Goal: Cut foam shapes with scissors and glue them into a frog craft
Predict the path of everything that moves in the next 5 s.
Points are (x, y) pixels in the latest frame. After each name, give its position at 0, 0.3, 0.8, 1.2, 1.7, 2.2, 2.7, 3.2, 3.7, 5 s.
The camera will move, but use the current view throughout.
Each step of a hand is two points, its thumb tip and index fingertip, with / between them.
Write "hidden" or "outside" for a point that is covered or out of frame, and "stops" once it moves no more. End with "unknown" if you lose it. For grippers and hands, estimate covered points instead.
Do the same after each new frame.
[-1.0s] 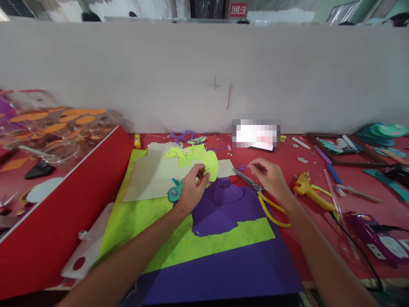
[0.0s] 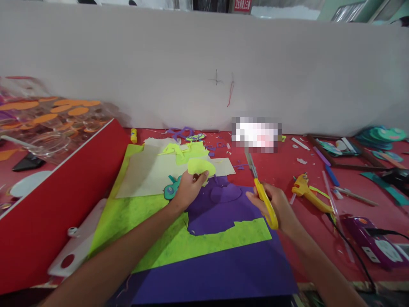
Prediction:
lime green foam cutout: (201, 166) (198, 166) (212, 113) (221, 125) (229, 134) (229, 135) (223, 136) (221, 130) (219, 124) (217, 117)
scissors with yellow and red handles: (258, 185) (230, 165) (246, 169) (247, 172) (245, 174) (247, 174) (245, 175) (243, 175) (242, 175) (238, 176)
left hand: (208, 171)/(208, 171) (205, 169)/(206, 168) (220, 123)/(218, 126) (233, 133)/(228, 140) (238, 139)/(236, 146) (238, 141)/(237, 146) (238, 137)/(234, 147) (236, 135)/(224, 153) (231, 132)/(221, 149) (225, 129)/(217, 143)
right hand: (246, 193)/(257, 198) (227, 176)/(230, 187) (256, 179)/(231, 180) (246, 177)/(231, 184) (245, 180)/(230, 185) (244, 178)/(233, 190) (239, 182)/(233, 191) (237, 182)/(234, 189) (237, 182)/(236, 191) (233, 185)/(232, 190)

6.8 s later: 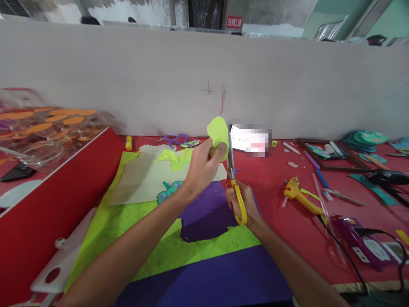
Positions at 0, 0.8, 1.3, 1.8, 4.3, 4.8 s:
left hand: (224, 145)/(214, 157) (218, 138)/(211, 151) (217, 137)/(210, 151) (216, 137)/(207, 151) (224, 143)/(207, 153) (221, 142)/(212, 151)

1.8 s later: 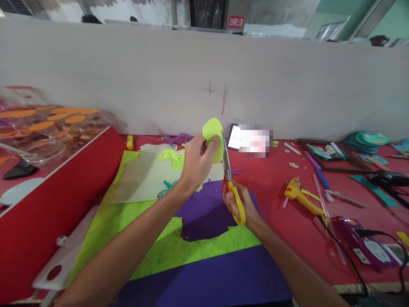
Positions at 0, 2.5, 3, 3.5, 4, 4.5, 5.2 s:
lime green foam cutout: (214, 137) (223, 138) (221, 136) (219, 134) (226, 141) (224, 140) (217, 135)
scissors with yellow and red handles: (230, 181) (238, 177) stops
left hand: (218, 137)/(208, 151) (225, 143)/(208, 152) (223, 141)/(213, 151) (221, 138)/(214, 143) (228, 145)/(222, 149) (226, 142)/(218, 147) (219, 137)/(212, 138)
right hand: (227, 192)/(227, 197) (233, 186)/(232, 193) (232, 185)/(234, 194) (235, 185)/(231, 191) (235, 184)/(228, 186) unknown

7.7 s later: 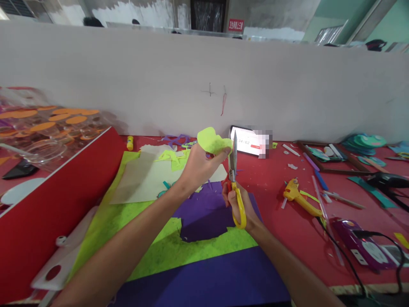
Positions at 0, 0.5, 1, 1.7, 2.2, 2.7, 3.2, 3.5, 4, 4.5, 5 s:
lime green foam cutout: (213, 141) (213, 139) (210, 133) (213, 123) (212, 123) (217, 125) (226, 132) (229, 135) stops
left hand: (235, 148)/(226, 153) (229, 145)/(223, 153) (226, 141)/(216, 155) (219, 135)/(212, 147) (214, 134)/(209, 145) (215, 138)/(207, 148) (222, 145)/(212, 154) (224, 148)/(215, 156) (224, 147)/(215, 156) (225, 149)/(218, 157) (225, 149)/(221, 157)

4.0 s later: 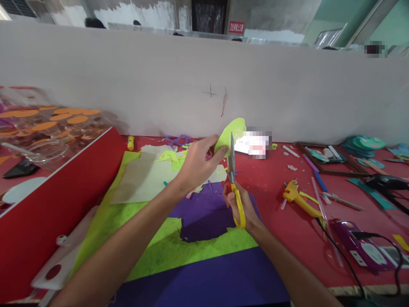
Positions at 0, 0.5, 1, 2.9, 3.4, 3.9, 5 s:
lime green foam cutout: (230, 136) (228, 136) (227, 137) (228, 145) (227, 145) (227, 144) (223, 140)
left hand: (225, 148)/(216, 156) (226, 150)/(219, 157) (226, 150)/(221, 158) (228, 151)/(227, 161) (228, 151)/(224, 161) (227, 150)/(223, 160) (224, 144)/(214, 156)

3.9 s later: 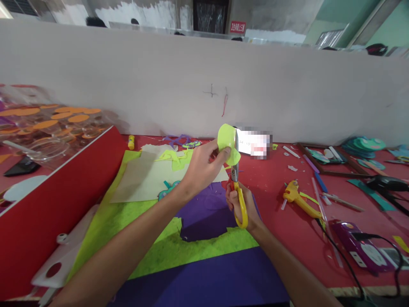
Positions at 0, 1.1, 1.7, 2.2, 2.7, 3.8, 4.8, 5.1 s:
left hand: (228, 150)/(224, 160) (225, 144)/(214, 156) (226, 145)/(219, 156) (225, 145)/(220, 156) (224, 144)/(216, 155) (227, 148)/(216, 158) stops
right hand: (231, 191)/(226, 194) (229, 189)/(228, 195) (227, 191)/(222, 190) (229, 190)/(228, 194) (223, 190)/(229, 195) (229, 189)/(225, 185) (230, 186)/(226, 184) (229, 189)/(226, 188)

